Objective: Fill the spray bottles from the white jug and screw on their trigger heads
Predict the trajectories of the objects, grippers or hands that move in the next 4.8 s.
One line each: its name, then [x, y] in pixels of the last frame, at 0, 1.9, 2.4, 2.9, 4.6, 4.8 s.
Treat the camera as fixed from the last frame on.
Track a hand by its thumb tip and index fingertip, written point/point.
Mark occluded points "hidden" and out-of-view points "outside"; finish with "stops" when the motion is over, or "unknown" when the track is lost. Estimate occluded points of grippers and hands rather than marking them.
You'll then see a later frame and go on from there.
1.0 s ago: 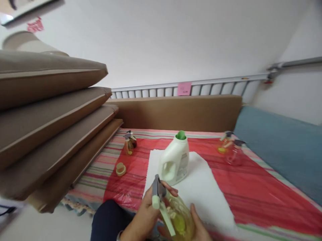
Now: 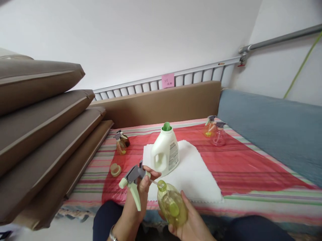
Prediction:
yellow translucent spray bottle: [172, 204] hidden [219, 154] [209, 128] hidden [205, 120]
grey and green trigger head: [135, 176] [143, 154] [141, 153] [150, 148] stops
white jug with green spout: [166, 151] [165, 153] [165, 159] [171, 157] stops
left hand: [148, 175]/[148, 170] [151, 148]/[152, 145] [147, 149]/[152, 146] [157, 145]/[160, 143] stops

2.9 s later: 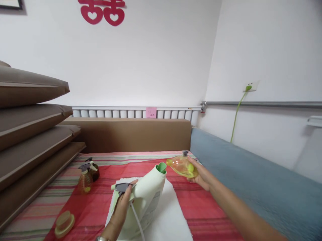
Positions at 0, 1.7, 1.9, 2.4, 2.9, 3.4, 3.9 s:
yellow translucent spray bottle: [183, 167] hidden [179, 159] [175, 156] [160, 156] [151, 155] [148, 155]
grey and green trigger head: [123, 188] [124, 188] [124, 188] [123, 190] [119, 193] [112, 201] [104, 206]
white jug with green spout: [145, 200] [146, 200] [145, 201] [145, 201] [143, 204] [139, 206] [136, 205]
left hand: [131, 184]/[136, 181] [133, 186]/[137, 180] [133, 186]/[137, 180] [132, 186]/[136, 180] [128, 189]/[133, 183] [119, 195]/[127, 189] [114, 199]/[121, 191]

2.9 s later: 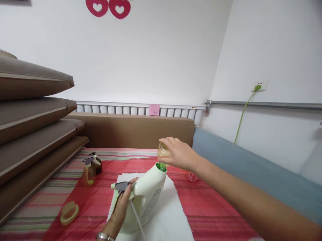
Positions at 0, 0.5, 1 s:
yellow translucent spray bottle: [164, 153] [155, 152] [153, 151]
grey and green trigger head: [122, 187] [115, 194] [108, 198]
white jug with green spout: [145, 199] [140, 200] [137, 200]
left hand: [131, 184]/[135, 178] [123, 189]/[130, 183] [117, 192]/[124, 185]
right hand: [162, 158]/[159, 142] [154, 157]/[151, 141] [150, 153]/[151, 138]

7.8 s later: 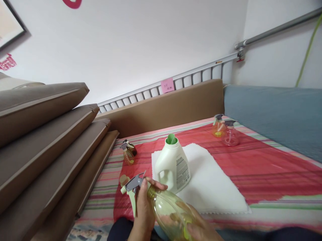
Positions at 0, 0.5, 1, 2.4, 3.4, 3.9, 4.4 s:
yellow translucent spray bottle: [172, 213] [173, 215] [177, 214] [174, 217] [179, 222] [177, 220] [177, 223]
grey and green trigger head: [134, 184] [136, 185] [139, 188] [137, 183] [148, 180] [144, 178] [147, 181]
left hand: [146, 178]/[152, 183] [148, 181]/[155, 187] [153, 183]/[158, 188] [150, 183]/[155, 192] [155, 184]/[161, 195] [152, 182]/[159, 192] [158, 185]/[165, 195]

